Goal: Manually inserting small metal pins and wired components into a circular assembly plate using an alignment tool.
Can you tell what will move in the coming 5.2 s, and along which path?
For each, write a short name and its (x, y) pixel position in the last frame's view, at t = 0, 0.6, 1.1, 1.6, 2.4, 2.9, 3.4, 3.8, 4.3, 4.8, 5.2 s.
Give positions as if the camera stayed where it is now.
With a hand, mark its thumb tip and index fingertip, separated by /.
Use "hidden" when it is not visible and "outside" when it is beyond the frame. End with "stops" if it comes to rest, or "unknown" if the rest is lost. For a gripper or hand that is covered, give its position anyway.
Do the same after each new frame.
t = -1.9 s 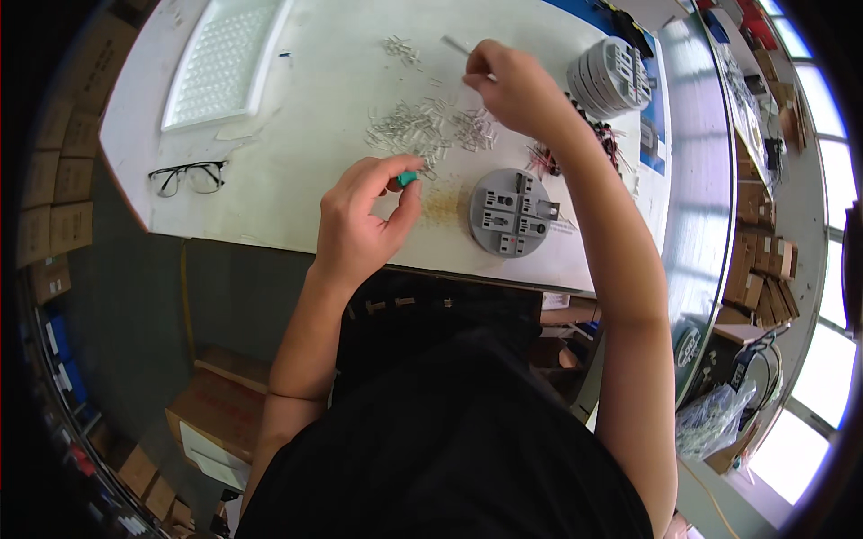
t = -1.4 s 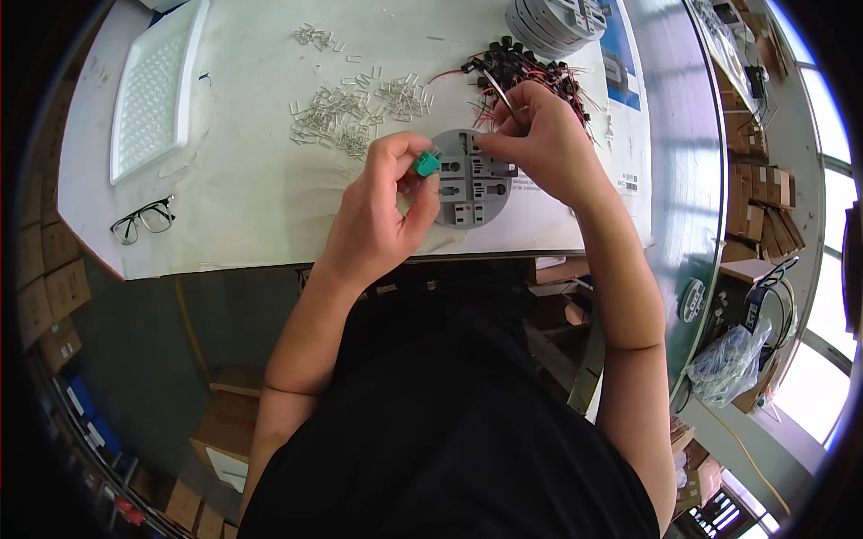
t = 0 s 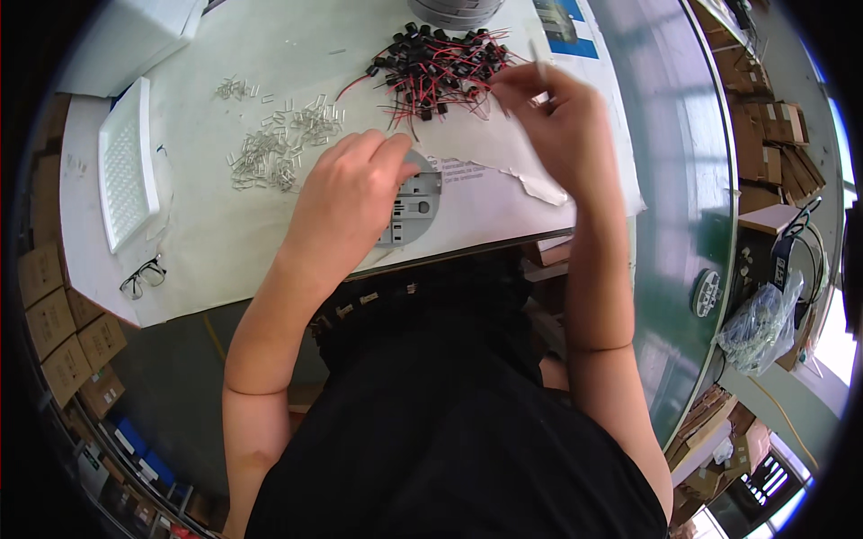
metal tweezers: (538, 70) (584, 57) (596, 122) (531, 172) (483, 187) (463, 194) (515, 181) (585, 160) (468, 179) (406, 193) (406, 193)
small green alignment tool: hidden (404, 156) hidden hidden (410, 157) (412, 151) (412, 153) (355, 186) hidden hidden hidden
gray circular assembly plate: (396, 197) (396, 197) (396, 197) (396, 197) (409, 195) (409, 194) (407, 198) (398, 224) (406, 190) (401, 192) (398, 195)
black component with red wires: hidden (552, 66) (545, 106) (440, 175) (448, 211) (442, 196) (423, 212) hidden hidden hidden hidden
left hand: (409, 173)/(408, 147) (417, 158)/(395, 116) (407, 160)/(395, 120) (419, 181)/(414, 170) (430, 222)/(411, 215) (421, 203)/(406, 203) (426, 206)/(409, 187) (435, 231)/(414, 142) (423, 242)/(374, 143) stops
right hand: (495, 89)/(497, 85) (548, 79)/(553, 71) (544, 107)/(532, 94) (448, 187)/(443, 162) (467, 215)/(445, 203) (473, 201)/(449, 196) (498, 156)/(463, 201) (591, 146)/(556, 207) (426, 190)/(464, 197) (419, 194)/(461, 203) (417, 194)/(457, 203)

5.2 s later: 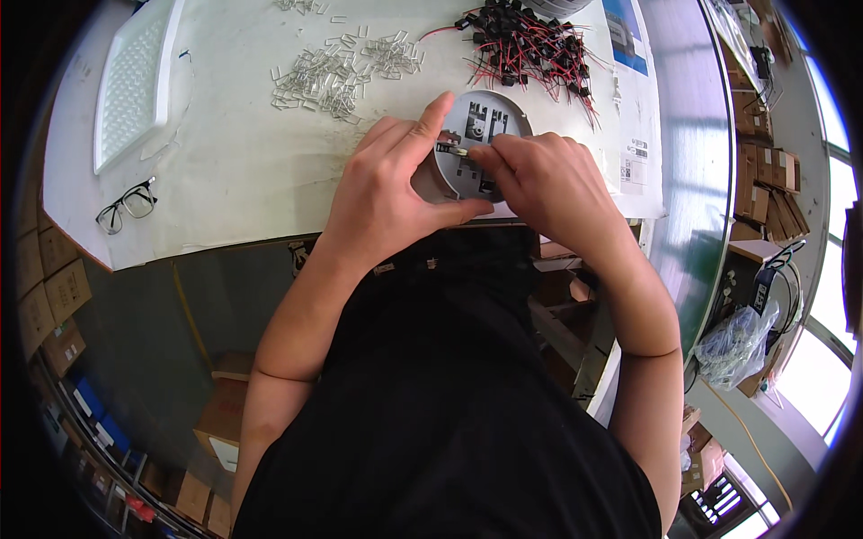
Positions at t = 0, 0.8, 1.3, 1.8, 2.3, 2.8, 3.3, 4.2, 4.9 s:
metal tweezers: (462, 152) (459, 147) (450, 145) (637, 140) (725, 155) (657, 16) (655, 44) (642, 118) (629, 162)
small green alignment tool: hidden hidden hidden hidden (454, 139) (398, 137) (417, 122) (453, 94) hidden
gray circular assembly plate: (481, 146) (477, 150) (472, 145) (484, 149) (709, 117) (744, 221) stops
gray circular assembly plate: outside outside outside outside outside outside (506, 13) (466, 147) (478, 128)
black component with red wires: hidden hidden hidden hidden hidden hidden hidden (611, 82) (534, 156)
left hand: (476, 203)/(458, 91) (482, 204)/(450, 92) (484, 203)/(449, 88) (458, 196)/(444, 99) (467, 151)/(468, 119) (424, 181)/(416, 148) (417, 163)/(384, 98) (484, 186)/(478, 99) (518, 171)/(512, 166)
right hand: (476, 154)/(512, 172) (472, 153)/(512, 168) (466, 153)/(507, 170) (487, 162)/(509, 167) (706, 139)/(695, 149) (653, 25)/(654, 43) (564, 30)/(575, 36) (617, 94)/(600, 83) (537, 170)/(532, 127)

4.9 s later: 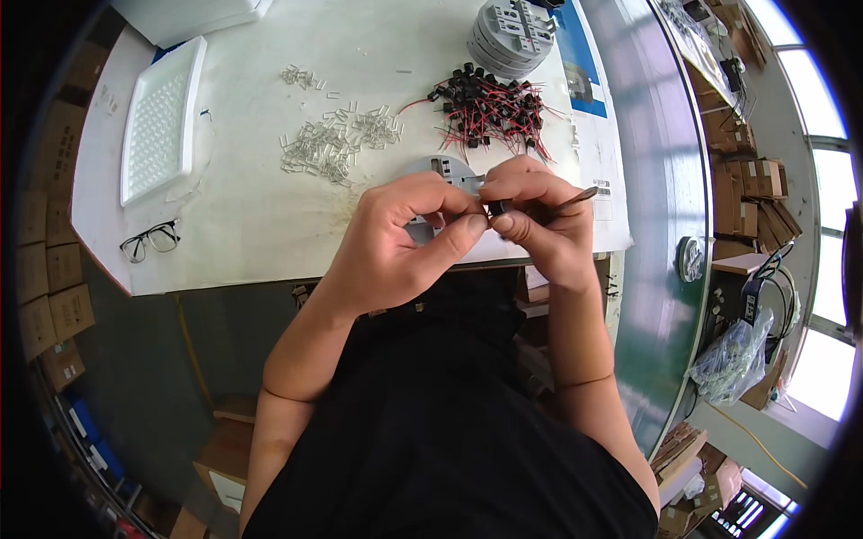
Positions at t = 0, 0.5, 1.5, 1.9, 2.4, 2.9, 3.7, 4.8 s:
metal tweezers: (566, 202) (547, 230) (473, 229) (537, 188) (410, 104) (465, 81) (485, 111) (537, 189)
small green alignment tool: hidden hidden (425, 149) (427, 151) (382, 209) (368, 199) (425, 193) (440, 164)
black component with red wires: (496, 208) (477, 223) (472, 204) stops
left hand: (475, 221)/(471, 217) (453, 225)/(449, 222) (454, 202)/(445, 157) (458, 206)/(446, 158) (400, 218)/(379, 202) (379, 210)/(366, 185) (425, 204)/(426, 179) (438, 174)/(449, 149)
right hand: (490, 219)/(483, 185) (472, 235)/(472, 210) (485, 214)/(482, 202) (531, 153)/(490, 196) (412, 128)/(408, 116) (438, 143)/(444, 136) (458, 158)/(471, 158) (503, 175)/(493, 185)

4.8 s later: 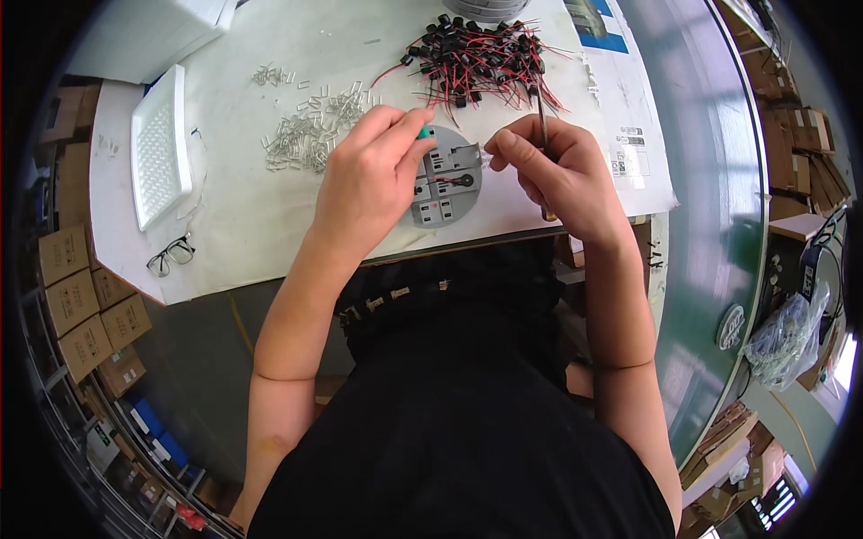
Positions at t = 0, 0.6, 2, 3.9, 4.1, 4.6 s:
metal tweezers: (543, 146) (558, 153) (430, 183) (421, 185) (418, 180) (428, 179)
left hand: (426, 145)/(432, 116) (447, 217)/(453, 133) (454, 230)/(402, 129) (458, 233)/(402, 133) (458, 231)/(402, 133) (448, 226)/(402, 134)
right hand: (497, 135)/(491, 147) (572, 101)/(536, 161) (443, 183)/(482, 193) (436, 189)/(476, 199) (436, 186)/(474, 192) (438, 187)/(477, 189)

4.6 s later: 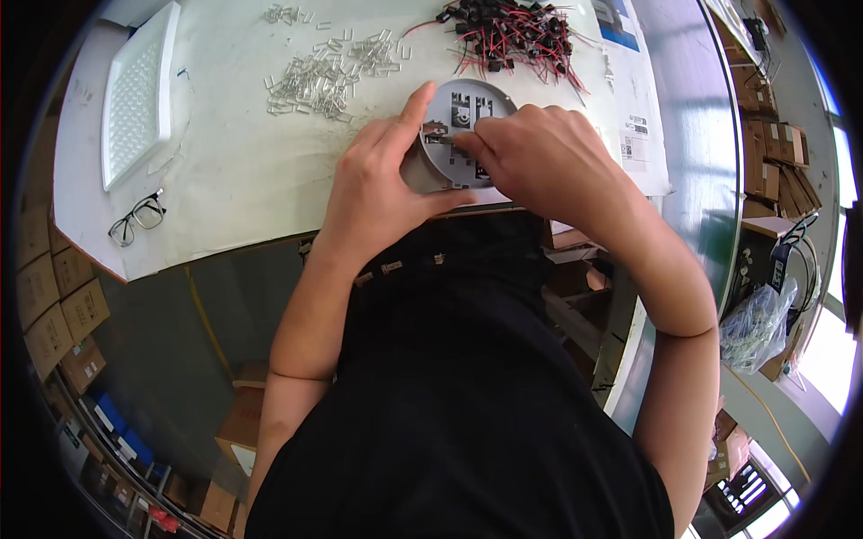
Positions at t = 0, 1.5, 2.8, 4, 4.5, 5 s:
metal tweezers: (449, 139) (511, 96) (436, 33) (506, 92) (493, 146) (515, 128)
small green alignment tool: hidden hidden hidden (409, 103) (438, 106) (443, 104)
gray circular assembly plate: (469, 133) (717, 232) stops
left hand: (463, 190)/(430, 88) (464, 178)/(432, 83) (461, 184)/(437, 98) (428, 121)/(416, 82) (434, 115)/(438, 86) (448, 116)/(446, 96)
right hand: (461, 146)/(496, 154) (511, 100)/(530, 105) (449, 59)/(452, 46) (488, 105)/(487, 91) (498, 140)/(492, 121) (496, 118)/(497, 102)

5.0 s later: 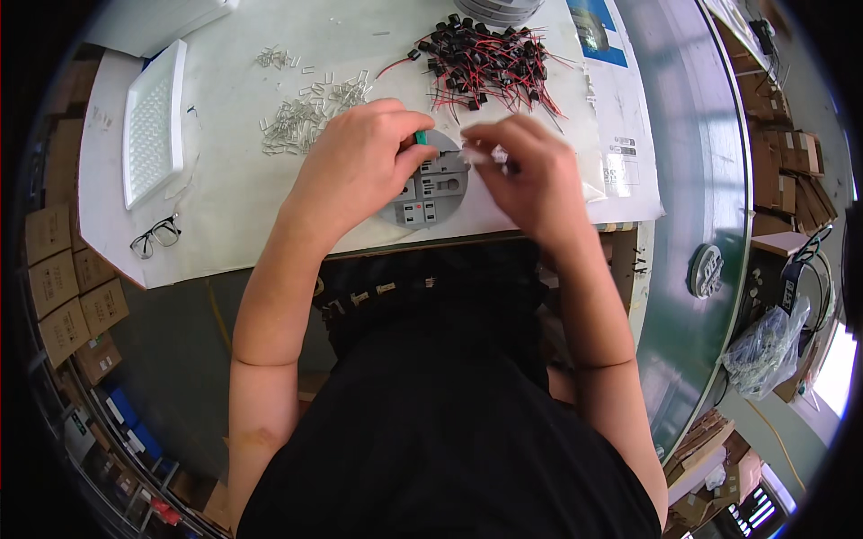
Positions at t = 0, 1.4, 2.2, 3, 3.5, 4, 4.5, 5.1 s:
metal tweezers: (488, 159) (549, 142) (446, 189) (534, 151) (556, 139) (486, 165) (427, 191) (425, 191)
small green alignment tool: (421, 137) hidden (430, 133) (439, 127) hidden hidden hidden hidden
gray circular assembly plate: (423, 179) (423, 179) (428, 170) (437, 170) (410, 179) (442, 181) stops
black component with red wires: hidden (479, 135) (452, 175) (461, 178) hidden hidden hidden hidden
left hand: (425, 150)/(424, 130) (457, 152)/(451, 121) (430, 182)/(424, 173) (448, 203)/(425, 134) (428, 231)/(382, 131) (452, 241)/(409, 132) (447, 236)/(410, 135) (446, 236)/(412, 134)
right hand: (470, 150)/(469, 134) (475, 148)/(475, 122) (469, 188)/(456, 175) (550, 113)/(485, 163) (551, 125)/(528, 153) (451, 188)/(492, 203) (443, 192)/(484, 206) (436, 190)/(480, 207)

